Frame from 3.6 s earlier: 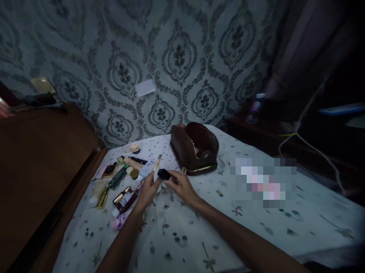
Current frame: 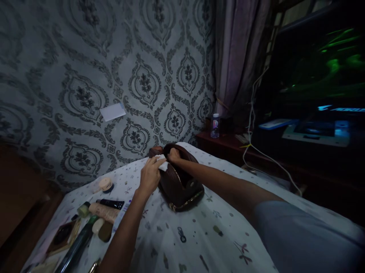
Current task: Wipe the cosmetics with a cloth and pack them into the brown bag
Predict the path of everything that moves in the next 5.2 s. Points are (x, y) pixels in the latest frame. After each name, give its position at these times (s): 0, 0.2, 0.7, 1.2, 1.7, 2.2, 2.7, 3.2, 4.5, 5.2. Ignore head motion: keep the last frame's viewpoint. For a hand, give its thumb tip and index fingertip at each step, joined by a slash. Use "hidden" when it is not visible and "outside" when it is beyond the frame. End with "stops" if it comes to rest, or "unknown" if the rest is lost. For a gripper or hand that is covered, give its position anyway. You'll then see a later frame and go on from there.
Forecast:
white wiping cloth: (162, 162) (163, 163) (162, 162) (145, 176) (93, 229) outside (79, 272) outside (139, 259) (128, 260)
left hand: (156, 168)/(167, 159) (156, 168)/(167, 159) (155, 169)/(166, 158) (140, 183)/(151, 172) (84, 248)/(98, 238) outside outside outside outside/(133, 251) outside/(130, 257)
right hand: (164, 155)/(168, 153) (165, 155)/(169, 153) (164, 154)/(167, 151) (164, 148)/(161, 147) (138, 265)/outside outside outside outside outside outside/(129, 261)

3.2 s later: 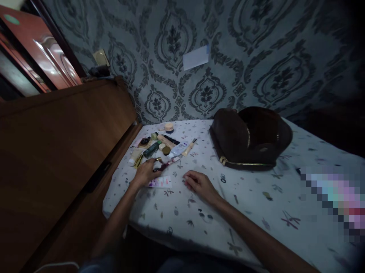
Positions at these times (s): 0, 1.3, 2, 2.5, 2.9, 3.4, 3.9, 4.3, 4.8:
white wiping cloth: (157, 165) (187, 172) (181, 169) (178, 174) (176, 180) (172, 177) stops
dark red bottle with white cap: (159, 168) (191, 180) (190, 176) (186, 175) stops
round pale pink compact: (161, 128) (161, 128) (161, 128) (161, 128) (161, 128) (161, 128) (162, 127) (164, 126) (182, 152)
left hand: (160, 171)/(155, 164) (182, 174)/(189, 162) (185, 173)/(186, 164) (185, 177)/(181, 177) (179, 171)/(172, 174) (165, 128)/(164, 125) unknown
right hand: (183, 177)/(185, 182) (185, 183)/(183, 172) (184, 181)/(183, 168) (183, 181)/(182, 168) (182, 181)/(183, 166) (194, 170)/(191, 164) unknown

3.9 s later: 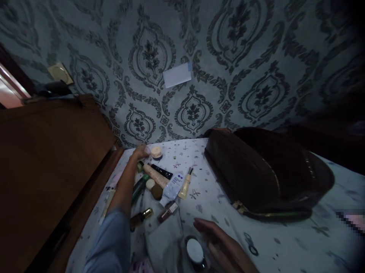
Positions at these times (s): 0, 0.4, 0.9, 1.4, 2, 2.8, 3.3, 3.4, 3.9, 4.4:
white wiping cloth: (165, 243) (165, 243) (165, 243) (165, 243) (165, 243) (171, 249) (202, 253) (196, 244) (180, 256) (182, 245)
dark red bottle with white cap: (196, 255) (196, 255) (196, 255) (196, 255) (196, 255) (192, 258) (201, 260) (197, 258) (195, 269) (199, 267)
round pale pink compact: (145, 158) (147, 160) (185, 235) outside (219, 252) (227, 256) (232, 259) stops

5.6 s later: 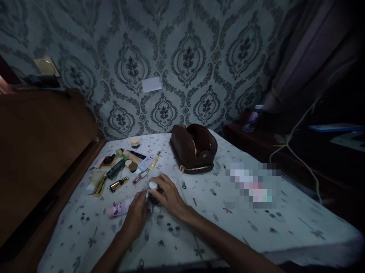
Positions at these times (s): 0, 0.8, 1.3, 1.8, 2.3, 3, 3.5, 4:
slim yellow bottle with gold cap: (100, 186) (100, 186) (100, 186) (100, 186) (100, 186) (120, 190) (161, 203) (159, 203)
left hand: (144, 201)/(152, 193) (142, 198)/(144, 182) (140, 205)/(149, 197) (142, 204)/(148, 189) (122, 192)/(126, 187) (123, 193)/(122, 190) (156, 212)/(157, 204) (140, 208)/(140, 204)
right hand: (149, 189)/(148, 184) (146, 188)/(147, 184) (147, 186)/(145, 178) (146, 187)/(149, 187) (145, 187)/(147, 186) (150, 185)/(149, 181) (159, 206)/(157, 201) (157, 202)/(157, 196)

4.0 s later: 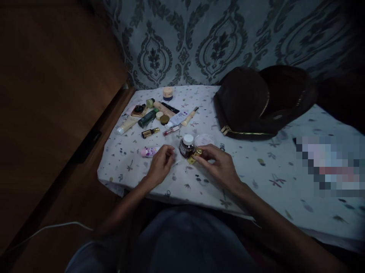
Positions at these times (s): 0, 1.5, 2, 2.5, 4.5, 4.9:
white wiping cloth: (174, 151) (176, 140) (195, 141) (181, 144) (175, 143) (178, 136)
dark red bottle with white cap: (187, 146) (187, 146) (202, 147) (191, 145) (188, 137) (190, 136)
left hand: (174, 156)/(175, 152) (176, 129)/(173, 132) (197, 137)/(201, 136) (180, 143)/(185, 145) (175, 126)/(178, 130) (190, 135)/(181, 125)
right hand: (195, 155)/(194, 150) (195, 158)/(194, 154) (199, 146)/(202, 148) (206, 143)/(195, 140) (205, 128)/(202, 127) (196, 135)/(196, 133)

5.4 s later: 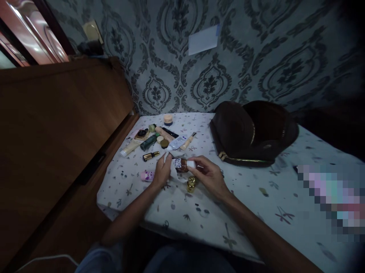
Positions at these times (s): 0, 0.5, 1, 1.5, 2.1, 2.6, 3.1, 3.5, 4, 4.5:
white wiping cloth: (171, 165) (184, 162) (180, 171) (188, 164) (190, 164) (196, 161) (197, 163) (200, 167) stops
dark red bottle with white cap: (182, 165) (191, 163) (192, 163) (199, 163) (201, 158) (281, 115) (268, 109) (259, 112) stops
left hand: (170, 153)/(176, 154) (191, 165)/(187, 161) (190, 169)/(190, 159) (196, 165)/(191, 160) (198, 149)/(195, 158) (197, 144)/(192, 152) (196, 151)/(193, 156) (199, 156)/(197, 158) (197, 159)/(197, 160) (197, 160)/(195, 158)
right hand: (188, 166)/(187, 161) (192, 162)/(193, 159) (196, 158)/(194, 155) (199, 158)/(201, 160) (203, 156)/(202, 154) (301, 105)/(298, 110) (273, 107)/(278, 105) (258, 112)/(263, 105) (257, 114)/(259, 108) (259, 115)/(263, 107)

